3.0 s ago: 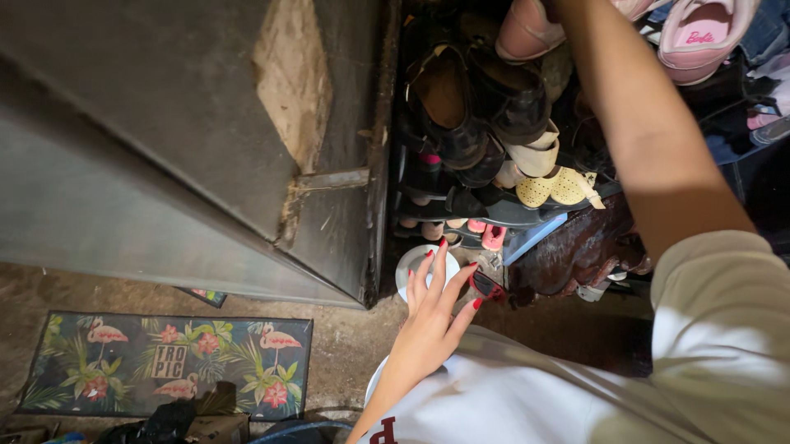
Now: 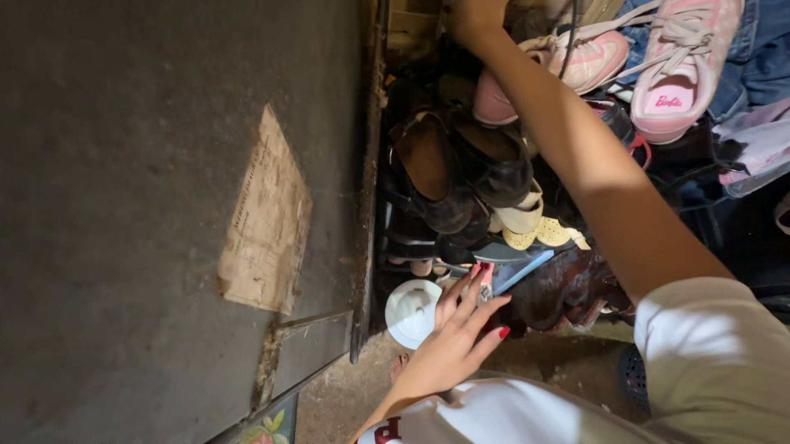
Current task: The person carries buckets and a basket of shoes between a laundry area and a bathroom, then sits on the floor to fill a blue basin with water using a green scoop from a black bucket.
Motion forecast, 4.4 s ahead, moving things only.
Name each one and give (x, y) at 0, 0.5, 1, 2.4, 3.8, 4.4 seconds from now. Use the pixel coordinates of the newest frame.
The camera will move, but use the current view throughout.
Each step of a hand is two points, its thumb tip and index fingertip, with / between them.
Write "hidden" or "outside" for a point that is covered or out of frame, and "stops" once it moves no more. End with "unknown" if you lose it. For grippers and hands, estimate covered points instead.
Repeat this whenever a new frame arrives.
left hand: (502, 338)/(504, 301) (504, 352)/(504, 316) (470, 359)/(465, 309) outside outside outside

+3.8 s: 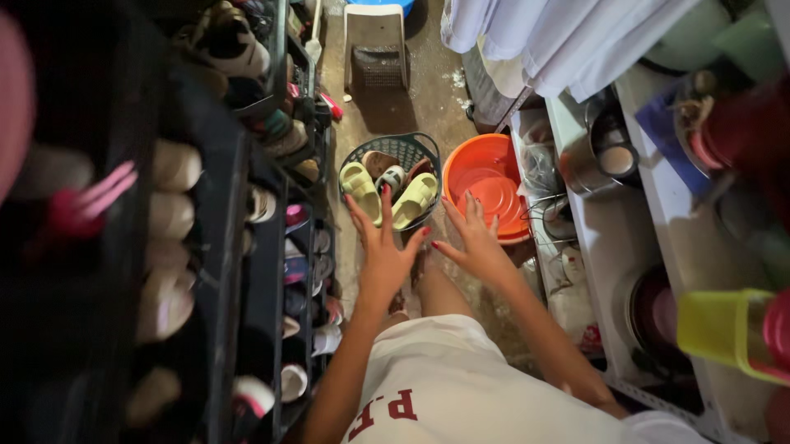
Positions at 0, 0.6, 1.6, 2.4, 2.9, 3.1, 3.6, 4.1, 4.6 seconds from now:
dark plastic basket of shoes: (390, 183) (390, 183) (390, 176) (401, 149) (367, 13) (389, 14) outside outside outside
left hand: (428, 232)/(385, 185) (363, 166)/(333, 152) (357, 199)/(341, 209) (350, 174)/(359, 189) (301, 34)/(312, 53) (327, 35)/(334, 48) outside outside outside
right hand: (434, 247)/(444, 199) (412, 163)/(410, 138) (426, 153)/(436, 138) (449, 106)/(454, 119) outside outside outside outside outside

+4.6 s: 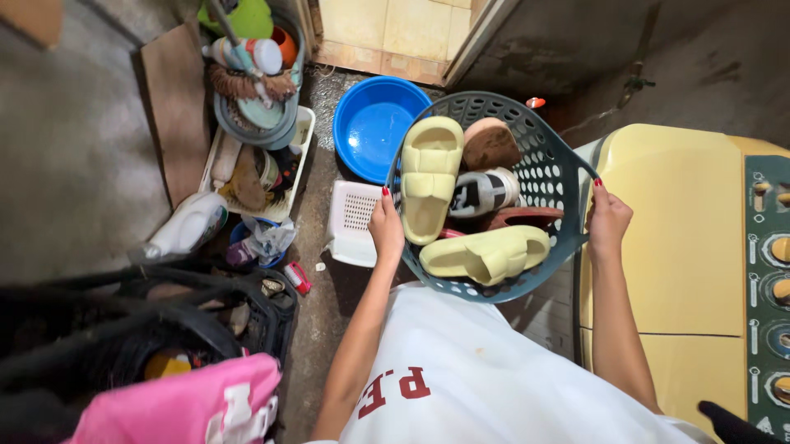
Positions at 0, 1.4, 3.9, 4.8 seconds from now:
dark plastic basket of shoes: (486, 197) (526, 40) outside outside
left hand: (387, 194)/(395, 208) (435, 47)/(428, 58) outside outside
right hand: (600, 185)/(593, 207) (617, 12)/(615, 36) outside outside

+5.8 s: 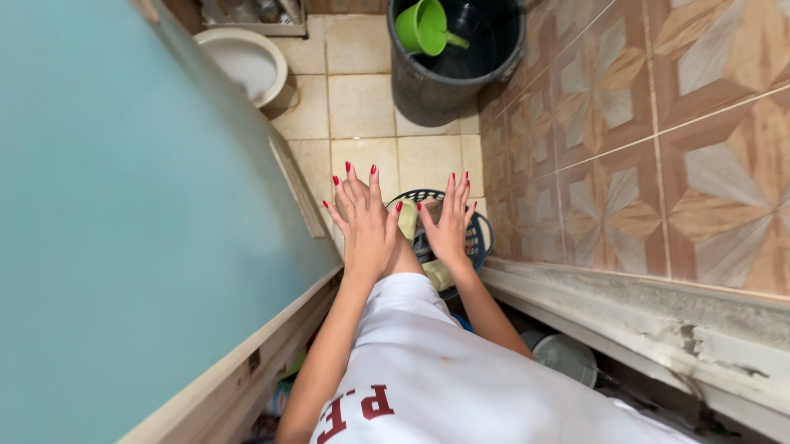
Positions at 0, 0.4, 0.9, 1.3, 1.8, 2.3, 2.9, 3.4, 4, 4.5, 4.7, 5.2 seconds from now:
green water scoop: (423, 27) (423, 27) (423, 27) (423, 27) (423, 27) (423, 27) (421, 62) (456, 4) (466, 82) (366, 250) (355, 282) (371, 351)
left hand: (396, 208)/(370, 170) (336, 63)/(280, 22) outside outside outside outside outside outside outside (415, 94)/(459, 92) (409, 138)/(453, 136) (469, 195)/(513, 184)
right hand: (422, 208)/(456, 176) (420, 151)/(449, 129) outside outside outside (445, 31)/(460, 2) (445, 66)/(453, 65) (453, 32)/(473, 11) (419, 55)/(431, 77) (355, 196)/(346, 203) (347, 235)/(339, 245) (360, 313)/(354, 323)

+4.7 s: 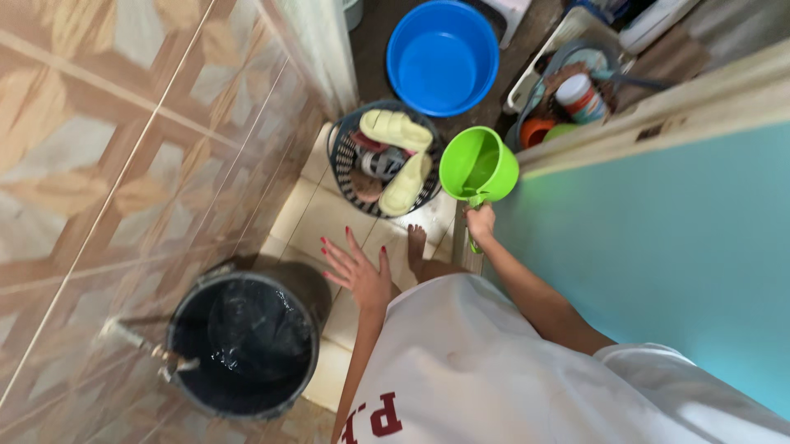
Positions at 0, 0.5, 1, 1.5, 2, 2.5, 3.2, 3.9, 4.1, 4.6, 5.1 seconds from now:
green water scoop: (478, 165) (498, 105) (530, 54) (503, 25) outside outside outside stops
left hand: (386, 249)/(346, 228) (365, 168)/(322, 152) outside outside outside outside outside outside outside outside outside
right hand: (468, 205)/(478, 202) (498, 134)/(506, 129) (523, 64)/(525, 67) outside outside outside outside (566, 7)/(565, 15) (561, 4)/(558, 11) outside/(552, 6) outside

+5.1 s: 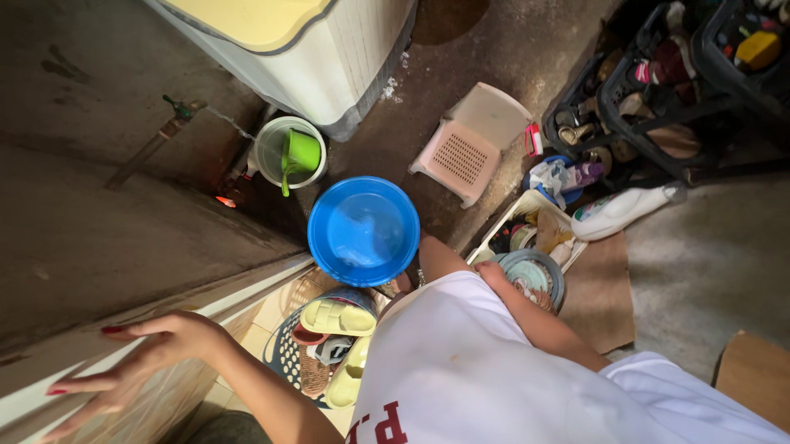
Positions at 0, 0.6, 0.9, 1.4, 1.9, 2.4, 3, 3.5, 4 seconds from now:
small pale pink plastic chair: (470, 148) (470, 148) (468, 148) (466, 141) (471, 121) (430, 194) (448, 180) (448, 172) (435, 197)
left hand: (105, 333)/(57, 386) (225, 292)/(189, 343) (362, 245)/(332, 278) (415, 295)/(386, 320) (466, 322)/(442, 351) (446, 268)/(443, 302) (412, 257)/(406, 279) (382, 270)/(379, 286) (402, 280)/(401, 291)
right hand: (471, 259)/(471, 261) (486, 194)/(486, 192) (467, 145)/(465, 147) (469, 180)/(469, 177) (442, 151)/(438, 147) (375, 168)/(368, 170) (441, 182)/(429, 191) (461, 184)/(448, 185) (431, 201)/(431, 192)

